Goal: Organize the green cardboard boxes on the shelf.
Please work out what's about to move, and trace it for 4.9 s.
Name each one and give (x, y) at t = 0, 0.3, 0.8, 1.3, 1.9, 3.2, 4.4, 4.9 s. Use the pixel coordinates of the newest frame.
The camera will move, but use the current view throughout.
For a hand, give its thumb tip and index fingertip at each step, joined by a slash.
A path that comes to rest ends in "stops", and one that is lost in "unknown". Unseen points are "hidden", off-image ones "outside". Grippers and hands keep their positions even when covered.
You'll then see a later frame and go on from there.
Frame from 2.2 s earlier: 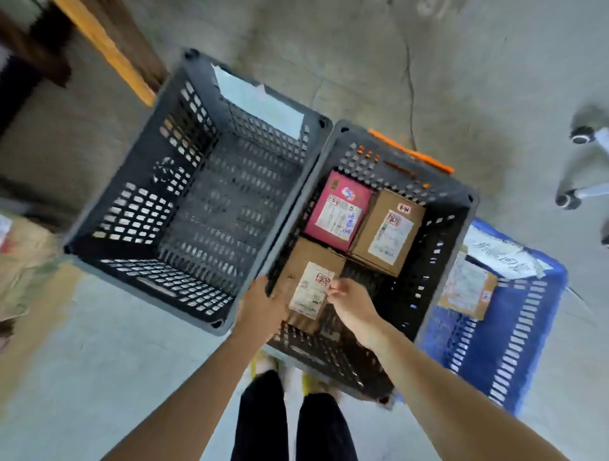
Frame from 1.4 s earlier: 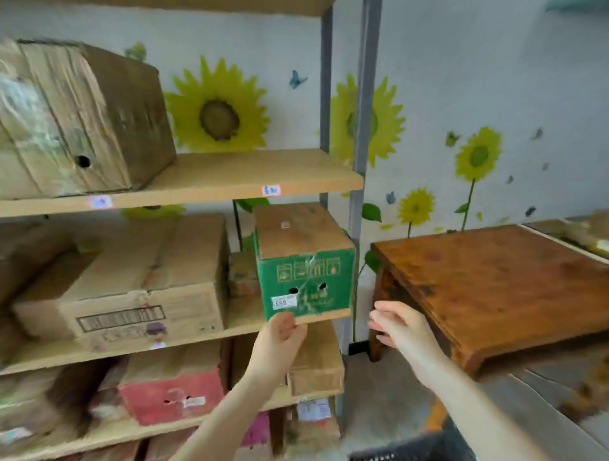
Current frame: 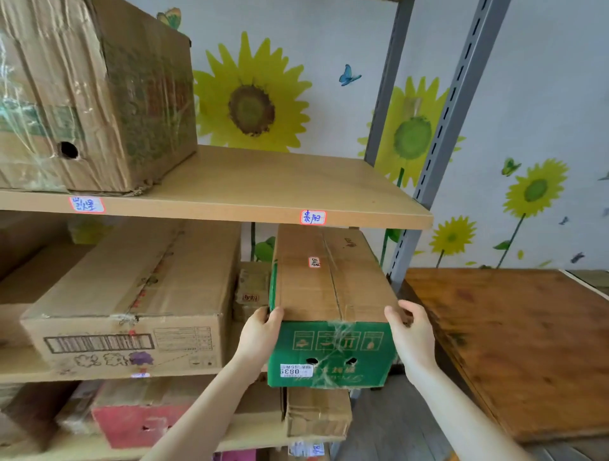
green and brown fruit box: (329, 309) (332, 342) (329, 369) (342, 358) (338, 344) (344, 357) (347, 347) (332, 292)
left hand: (277, 305)/(282, 311) (261, 339)/(268, 358) (247, 382)/(258, 365) (270, 362)/(287, 396) (263, 350)/(264, 375) (275, 374)/(281, 352) (307, 375)/(292, 343) (300, 300)/(285, 279)
right hand: (388, 304)/(399, 299) (403, 344)/(409, 350) (421, 376)/(419, 379) (432, 362)/(424, 362) (448, 376)/(433, 370) (420, 369)/(398, 369) (407, 406)/(392, 401) (389, 324)/(377, 322)

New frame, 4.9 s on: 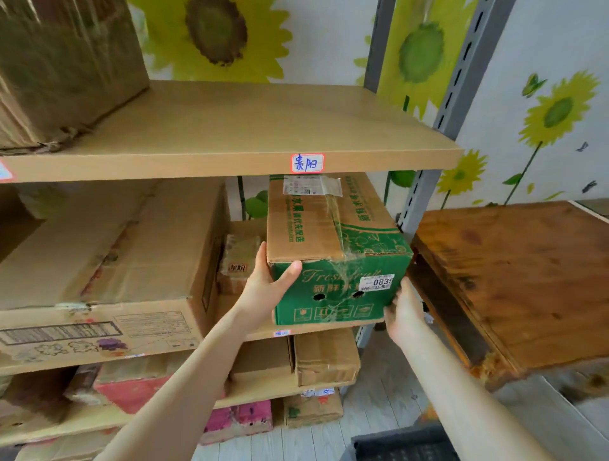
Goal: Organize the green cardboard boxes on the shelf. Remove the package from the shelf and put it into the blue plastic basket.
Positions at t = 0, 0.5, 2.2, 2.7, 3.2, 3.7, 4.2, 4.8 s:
small tape-wrapped package: (242, 257) (242, 257) (244, 266) (227, 309) outside outside hidden outside
left hand: (299, 263)/(279, 240) (301, 257)/(270, 229) (250, 233)/(245, 235) (226, 251)/(230, 257) (216, 407)/(223, 417) outside unknown
right hand: (400, 278)/(385, 277) (401, 274)/(387, 280) (241, 299)/(241, 286) (242, 360)/(236, 351) outside outside unknown

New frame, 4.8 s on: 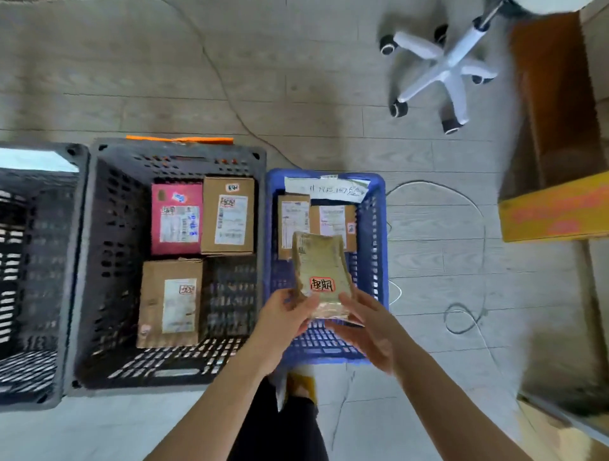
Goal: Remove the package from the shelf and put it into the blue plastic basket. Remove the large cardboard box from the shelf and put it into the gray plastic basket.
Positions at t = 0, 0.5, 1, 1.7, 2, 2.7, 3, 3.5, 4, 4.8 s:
small tape-wrapped package: (322, 274) (336, 226) (332, 231) hidden hidden hidden hidden hidden hidden hidden
left hand: (319, 296)/(317, 297) (329, 243)/(326, 244) (296, 253)/(306, 264) unknown
right hand: (337, 295)/(332, 291) (336, 248)/(336, 239) (332, 257)/(334, 251) unknown

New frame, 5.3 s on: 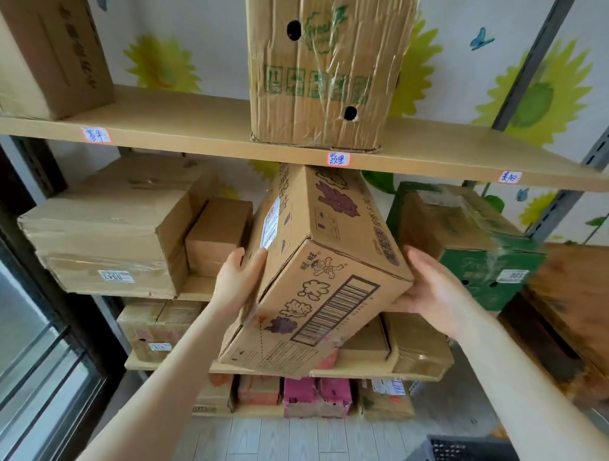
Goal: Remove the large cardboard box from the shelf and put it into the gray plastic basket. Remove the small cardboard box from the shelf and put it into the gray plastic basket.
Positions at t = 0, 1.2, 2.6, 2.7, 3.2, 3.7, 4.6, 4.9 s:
large flat cardboard box with barcode and purple print: (314, 271) (354, 389) outside outside outside outside stops
left hand: (266, 247)/(258, 264) (261, 367)/(241, 407) (503, 440)/(497, 438) (500, 442)/(495, 439) outside/(497, 451) outside (382, 383)/(384, 395) (279, 340)/(284, 339)
right hand: (404, 250)/(389, 242) (493, 438)/(449, 433) outside outside outside outside (418, 396)/(421, 393) (327, 337)/(334, 332)

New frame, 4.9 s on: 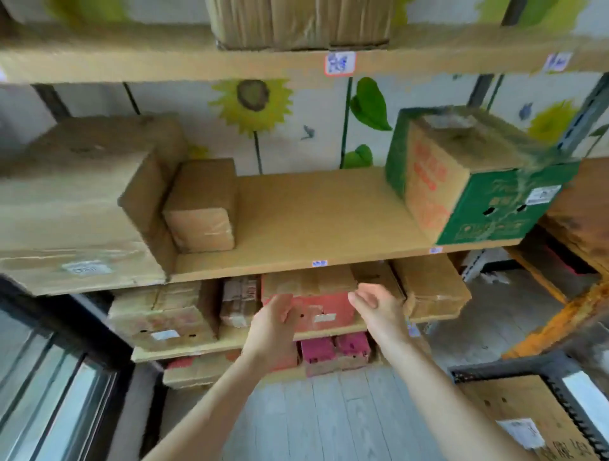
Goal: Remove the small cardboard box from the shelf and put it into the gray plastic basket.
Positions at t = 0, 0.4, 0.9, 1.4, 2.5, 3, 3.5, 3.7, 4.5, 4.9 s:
small brown cardboard box: (203, 204) (203, 204) (213, 193) (235, 191) (246, 197) (253, 204) (338, 226) (475, 321) outside outside
left hand: (295, 306)/(300, 304) (191, 232)/(181, 226) (188, 192)/(159, 189) (216, 183)/(203, 196) (212, 195)/(212, 186) (218, 205)/(216, 195) (307, 225)/(307, 214) (438, 305)/(436, 290) outside outside
right hand: (349, 294)/(354, 287) (249, 217)/(257, 213) (229, 197)/(244, 189) (240, 165)/(261, 192) (283, 206)/(276, 204) (285, 204)/(276, 216) (382, 213)/(371, 225) (534, 333)/(492, 329) outside outside

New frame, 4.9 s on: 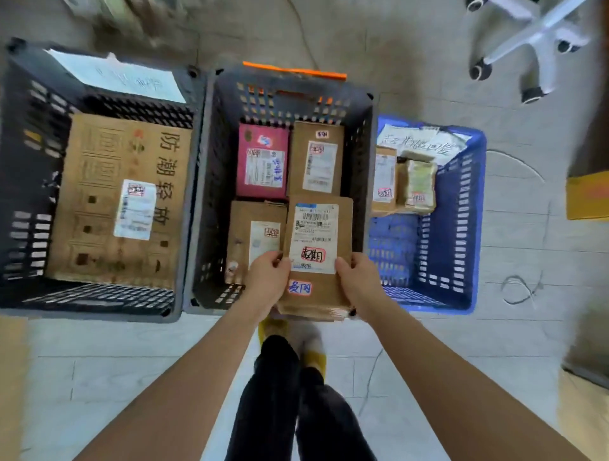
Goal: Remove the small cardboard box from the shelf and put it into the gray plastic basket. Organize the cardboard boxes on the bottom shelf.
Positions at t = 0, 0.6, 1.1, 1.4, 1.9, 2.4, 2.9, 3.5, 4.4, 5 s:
small brown cardboard box: (317, 257) (313, 241) (309, 251) (309, 251) hidden hidden hidden hidden hidden hidden
left hand: (285, 255)/(286, 251) (294, 252)/(296, 253) (240, 255)/(239, 254) outside unknown
right hand: (339, 257)/(336, 258) (320, 256)/(322, 249) (296, 227)/(302, 219) outside/(61, 236) unknown

